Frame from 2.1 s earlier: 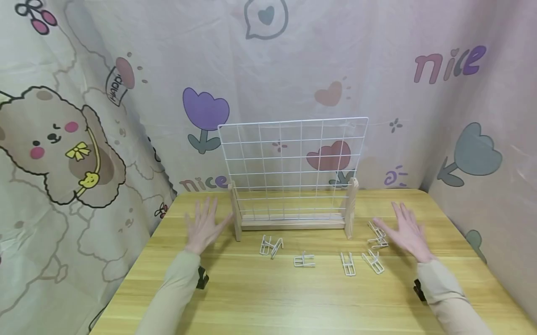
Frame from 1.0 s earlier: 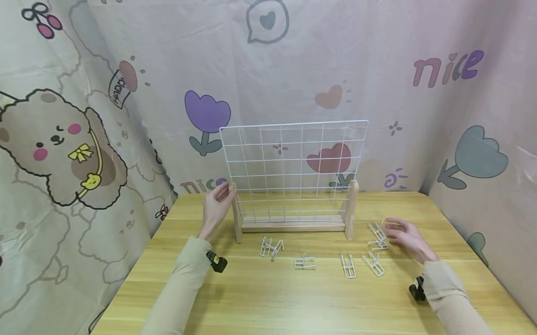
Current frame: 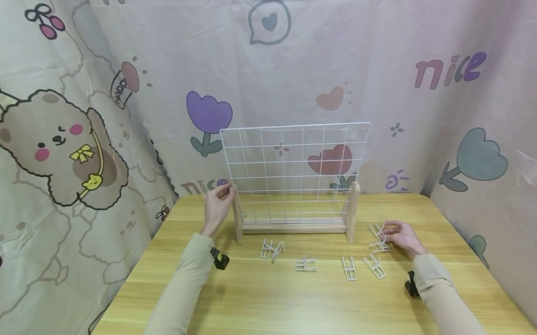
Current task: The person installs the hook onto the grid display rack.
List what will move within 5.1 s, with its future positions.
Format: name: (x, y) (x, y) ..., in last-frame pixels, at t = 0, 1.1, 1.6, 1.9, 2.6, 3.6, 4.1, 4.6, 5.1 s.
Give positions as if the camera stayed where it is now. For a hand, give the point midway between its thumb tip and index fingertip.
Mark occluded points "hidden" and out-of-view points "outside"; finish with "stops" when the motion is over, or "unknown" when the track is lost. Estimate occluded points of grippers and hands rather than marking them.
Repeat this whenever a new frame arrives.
white wire hook: (378, 233) (378, 232) (380, 229) (381, 222) (376, 207) (368, 185) (363, 175) (361, 164) (359, 156)
right hand: (381, 233) (378, 239) (378, 236) (377, 227) (374, 211) (367, 191) (362, 180) (359, 169) (356, 160)

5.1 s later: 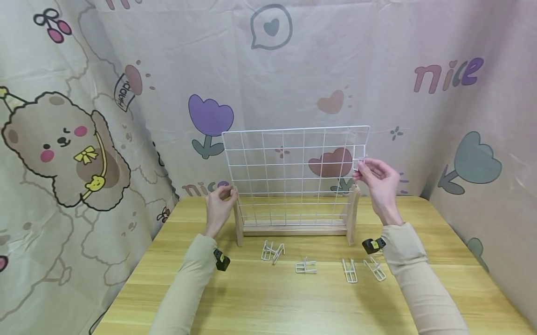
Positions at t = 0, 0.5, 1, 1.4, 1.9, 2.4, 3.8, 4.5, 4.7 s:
right hand: (356, 163) (355, 157) (354, 155) (353, 158) (351, 160) (351, 162) (366, 205) (382, 239) (379, 244)

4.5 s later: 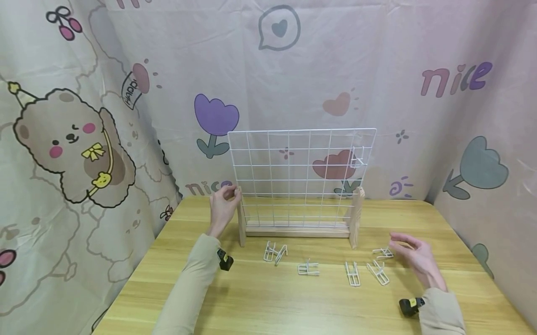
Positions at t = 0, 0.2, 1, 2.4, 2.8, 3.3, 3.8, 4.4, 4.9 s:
white wire hook: (383, 252) (383, 252) (383, 252) (382, 251) (381, 251) (380, 251) (383, 247) (384, 241) (381, 234)
right hand: (386, 242) (383, 247) (378, 249) (381, 258) (381, 258) (380, 258) (382, 255) (381, 246) (380, 239)

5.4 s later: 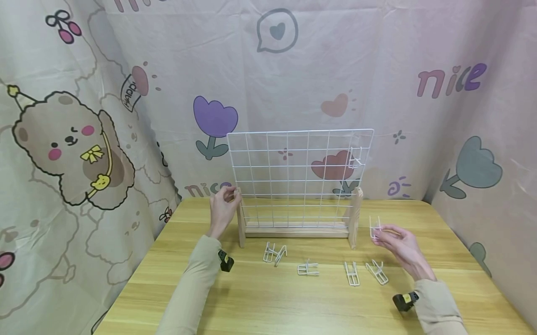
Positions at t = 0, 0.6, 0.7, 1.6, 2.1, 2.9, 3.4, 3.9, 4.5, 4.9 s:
white wire hook: (375, 228) (370, 219) (368, 217) (352, 196) (342, 184) (330, 168) (324, 163) (320, 159) stops
right hand: (375, 235) (369, 226) (368, 224) (349, 203) (341, 190) (327, 173) (322, 166) (318, 163) stops

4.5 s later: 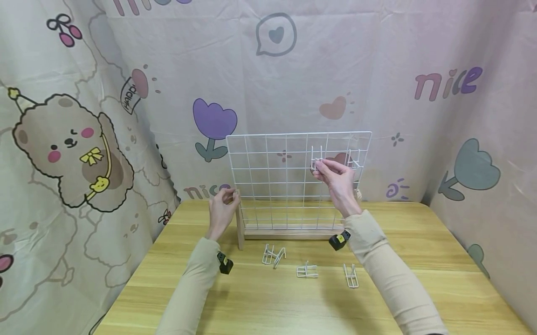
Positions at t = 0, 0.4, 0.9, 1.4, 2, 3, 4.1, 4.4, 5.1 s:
right hand: (314, 162) (314, 162) (314, 163) (314, 165) (314, 168) (316, 178) (356, 223) (372, 234) (375, 262)

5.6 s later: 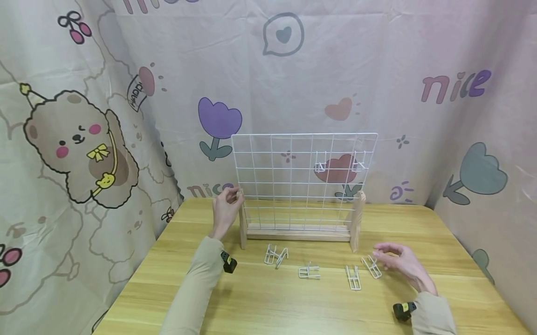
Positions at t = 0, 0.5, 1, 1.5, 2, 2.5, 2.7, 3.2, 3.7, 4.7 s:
white wire hook: (373, 267) (372, 267) (372, 266) (371, 265) (371, 266) (372, 266) (372, 266) (371, 265) (370, 263) (366, 250)
right hand: (372, 255) (370, 261) (369, 264) (370, 266) (371, 270) (371, 271) (371, 272) (370, 272) (369, 270) (364, 257)

